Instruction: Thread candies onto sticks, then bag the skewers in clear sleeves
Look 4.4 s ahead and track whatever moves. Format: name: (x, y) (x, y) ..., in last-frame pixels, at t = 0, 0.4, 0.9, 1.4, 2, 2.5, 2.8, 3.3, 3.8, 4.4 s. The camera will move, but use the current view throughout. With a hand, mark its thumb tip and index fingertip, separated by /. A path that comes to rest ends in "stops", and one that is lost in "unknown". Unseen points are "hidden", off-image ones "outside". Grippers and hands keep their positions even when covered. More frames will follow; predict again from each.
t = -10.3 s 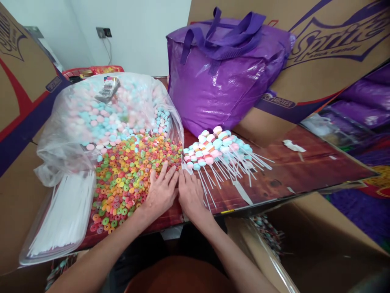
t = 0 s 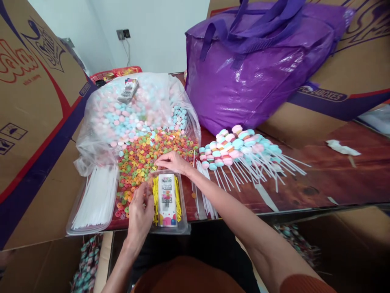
clear plastic tub of gold twist ties: hidden (177, 201) (188, 201) stops
stack of printed clear sleeves: hidden (176, 197) (188, 190) (185, 191) (190, 198) stops
printed clear sleeve: hidden hidden hidden hidden (185, 187) (183, 196) (185, 189) (188, 181) (180, 176) (178, 171)
right hand: (156, 164)/(154, 167) (168, 159)/(166, 163) (208, 188)/(206, 178) (212, 192)/(207, 181) (192, 190)/(191, 192) (198, 200)/(198, 206) (203, 190)/(207, 208) (206, 181)/(214, 197) (259, 150)/(258, 149) (250, 198)/(244, 197)

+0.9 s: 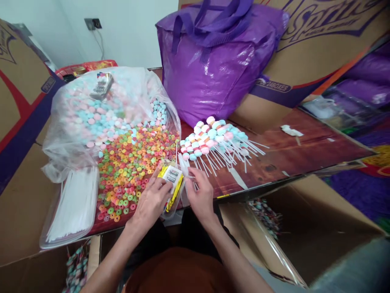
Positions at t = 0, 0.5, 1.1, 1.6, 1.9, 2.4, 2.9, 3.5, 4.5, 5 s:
printed clear sleeve: hidden hidden (166, 179) (164, 187) (166, 180) (168, 173) (162, 169) (160, 165) (163, 166) (164, 163)
pastel marshmallow skewer: hidden hidden hidden hidden hidden hidden hidden (197, 166) (182, 178) (176, 175)
left hand: (168, 191)/(173, 185) (165, 181)/(164, 183) (156, 174)/(161, 180) (160, 183)/(158, 181) (157, 177)/(159, 180) (163, 165)/(159, 170) (153, 161)/(155, 165) (150, 159)/(151, 162) (162, 164)/(168, 164) (171, 166)/(173, 166)
right hand: (188, 177)/(186, 168) (192, 180)/(186, 170) (172, 180)/(172, 182) (178, 188)/(178, 194) (182, 179)/(187, 195) (185, 170)/(193, 184) (228, 137)/(228, 137) (221, 179)/(216, 180) (203, 192)/(195, 192) (196, 194)/(190, 199)

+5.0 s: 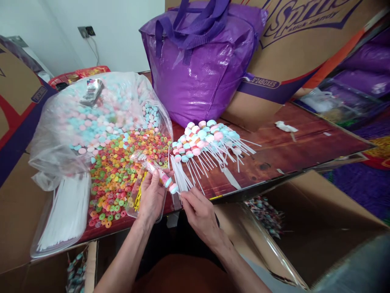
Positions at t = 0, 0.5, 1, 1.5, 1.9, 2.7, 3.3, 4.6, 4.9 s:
stack of printed clear sleeves: (152, 191) (152, 191) (152, 191) (152, 191) (152, 191) (152, 191) (148, 194) (153, 149) (152, 149)
printed clear sleeve: (152, 167) (152, 168) (151, 168) (153, 168) (154, 171) (125, 201) (111, 205) (103, 197) (110, 191)
pastel marshmallow skewer: (165, 178) (162, 178) (159, 178) (159, 175) (154, 172) (125, 201) (111, 205) (103, 198) (110, 193)
left hand: (158, 169)/(161, 170) (160, 171)/(163, 171) (155, 168)/(162, 172) (162, 172)/(168, 175) (160, 175)/(167, 174) (135, 216)/(140, 205) (114, 217)/(117, 225) (109, 214)/(111, 216) (113, 209)/(115, 213)
right hand: (184, 197)/(178, 203) (181, 198)/(174, 204) (176, 197)/(169, 203) (175, 191)/(168, 193) (172, 191)/(166, 193) (141, 214)/(144, 236) (157, 196)/(147, 195) (154, 152)/(150, 154) unknown

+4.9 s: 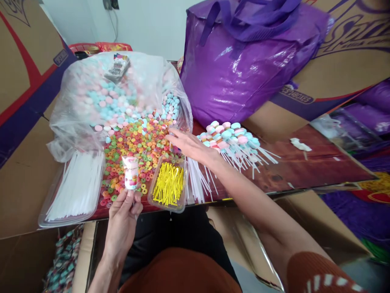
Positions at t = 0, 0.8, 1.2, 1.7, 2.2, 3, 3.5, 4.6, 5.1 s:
printed clear sleeve: (131, 173) (142, 170) (144, 168) (146, 162) (156, 158) (178, 160) (187, 169) (189, 165) (209, 178)
pastel marshmallow skewer: (131, 175) (142, 171) (143, 169) (146, 163) (156, 160) (178, 161) (186, 170) (188, 166) (209, 180)
gold twist tie: hidden hidden hidden (164, 168) (170, 170) (173, 175) (181, 189) (187, 184) (211, 199)
left hand: (135, 192)/(134, 197) (145, 187)/(141, 192) (147, 185)/(143, 191) (152, 179)/(142, 180) (159, 176)/(150, 176) (173, 177)/(171, 185) (185, 187)/(180, 189) (188, 180)/(190, 183) (211, 192)/(210, 204)

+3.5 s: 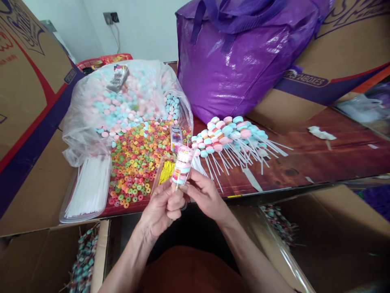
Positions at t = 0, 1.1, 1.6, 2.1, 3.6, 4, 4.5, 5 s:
clear plastic tub of gold twist ties: (167, 177) (167, 177) (167, 177) (175, 181) (151, 134) stops
printed clear sleeve: (182, 166) (184, 162) (204, 174) hidden hidden hidden hidden hidden
pastel marshmallow skewer: (182, 168) (184, 164) (204, 176) hidden hidden hidden hidden hidden
gold twist tie: (177, 186) (183, 180) (206, 194) hidden hidden hidden hidden hidden
printed clear sleeve: hidden hidden hidden hidden hidden (180, 141) (189, 160) (191, 163)
left hand: (179, 183)/(177, 186) (183, 176)/(187, 179) (205, 187)/(207, 199) (166, 177)/(161, 170) (178, 145)/(182, 141) (182, 144)/(186, 146) (190, 179)/(194, 164) (183, 168)/(186, 167)
right hand: (179, 184)/(182, 188) (191, 183)/(185, 187) (217, 195)/(210, 201) unknown

